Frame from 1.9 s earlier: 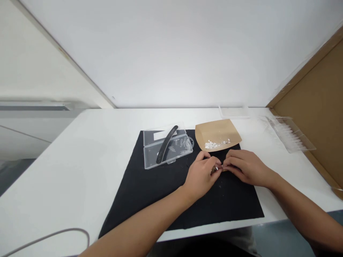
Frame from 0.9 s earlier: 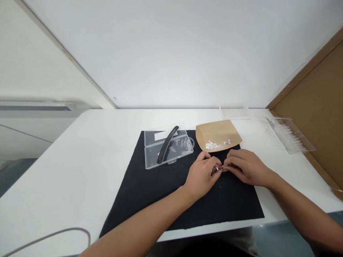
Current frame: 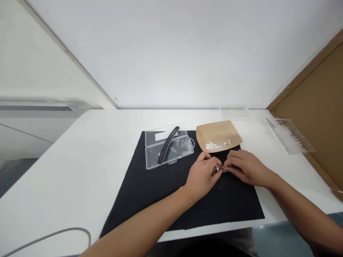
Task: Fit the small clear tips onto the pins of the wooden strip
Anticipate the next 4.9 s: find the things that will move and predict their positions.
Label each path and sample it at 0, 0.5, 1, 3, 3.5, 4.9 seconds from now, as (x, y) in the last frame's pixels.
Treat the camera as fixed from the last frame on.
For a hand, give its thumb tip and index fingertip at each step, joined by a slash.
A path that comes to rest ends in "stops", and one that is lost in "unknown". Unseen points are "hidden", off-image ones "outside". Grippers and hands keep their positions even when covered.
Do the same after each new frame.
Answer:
right hand: (227, 168)/(225, 169) (227, 170)/(227, 171) (235, 163)/(234, 162) (246, 153)/(247, 156) (245, 153)/(249, 157) (249, 150)/(250, 153)

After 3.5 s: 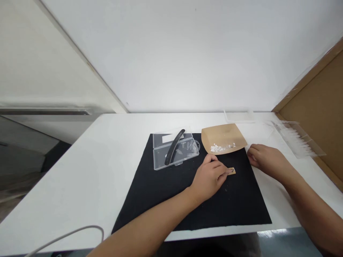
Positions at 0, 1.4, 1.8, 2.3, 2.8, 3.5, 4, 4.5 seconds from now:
small clear nail tip: hidden hidden (237, 164) (234, 169) (234, 173) stops
left hand: (231, 172)/(232, 174) (230, 171)/(232, 173) (233, 173)/(233, 166) (232, 173)/(234, 172) stops
right hand: (250, 155)/(254, 160) (254, 153)/(255, 155) (241, 164)/(240, 165) (236, 170)/(235, 171) (237, 175)/(235, 174) stops

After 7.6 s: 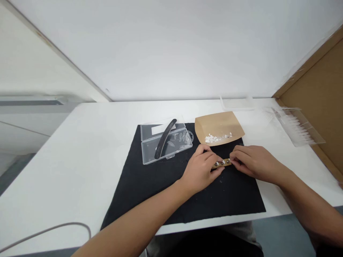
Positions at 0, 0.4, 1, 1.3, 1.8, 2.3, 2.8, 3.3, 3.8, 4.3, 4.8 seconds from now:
left hand: (224, 166)/(222, 164) (224, 166)/(223, 164) (224, 166)/(223, 163) (223, 166)/(222, 163) (224, 165)/(222, 164) (222, 166)/(221, 164) (222, 166)/(221, 164) (222, 166)/(221, 165) (221, 167)/(221, 164) (219, 169)/(216, 163) (215, 172)/(210, 163)

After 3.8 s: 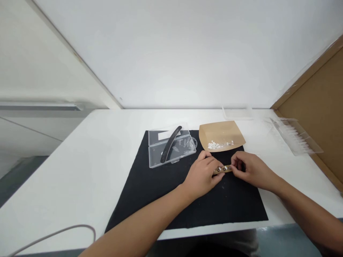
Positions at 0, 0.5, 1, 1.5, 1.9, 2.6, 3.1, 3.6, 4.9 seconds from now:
wooden strip with metal pins: (221, 171) (220, 170) (219, 171) (217, 171) (218, 170) (218, 170) (218, 169) (218, 172) (214, 168)
left hand: (224, 172)/(223, 169) (221, 175)/(219, 169) (218, 178)/(213, 168) (212, 178)/(209, 170) (210, 172)/(209, 170) (208, 169)/(207, 169) (211, 167)/(207, 165) (219, 170)/(218, 167) (220, 168)/(214, 167)
right hand: (232, 167)/(234, 167) (232, 167)/(232, 165) (232, 168)/(232, 169) (230, 168)/(227, 169) (229, 169)/(230, 170) (228, 169)/(229, 169) (228, 170)/(231, 168) (238, 159)/(241, 161) (216, 171)/(216, 172)

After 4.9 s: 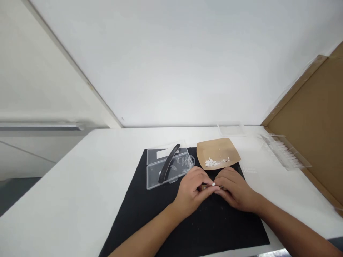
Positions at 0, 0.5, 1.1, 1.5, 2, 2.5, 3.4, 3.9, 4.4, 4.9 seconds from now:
left hand: (218, 187)/(213, 186) (216, 187)/(216, 184) (213, 185)/(215, 186) (211, 188)/(214, 189) (213, 184)/(217, 181) (212, 181)/(215, 181) (209, 183)/(206, 190) (207, 184)/(204, 192) (211, 184)/(210, 188) (209, 183)/(208, 191)
right hand: (215, 190)/(215, 191) (218, 187)/(217, 191) (216, 187)/(220, 190) (216, 188)/(217, 189) (221, 183)/(219, 186) (220, 181)/(219, 185) (216, 184)/(217, 189) stops

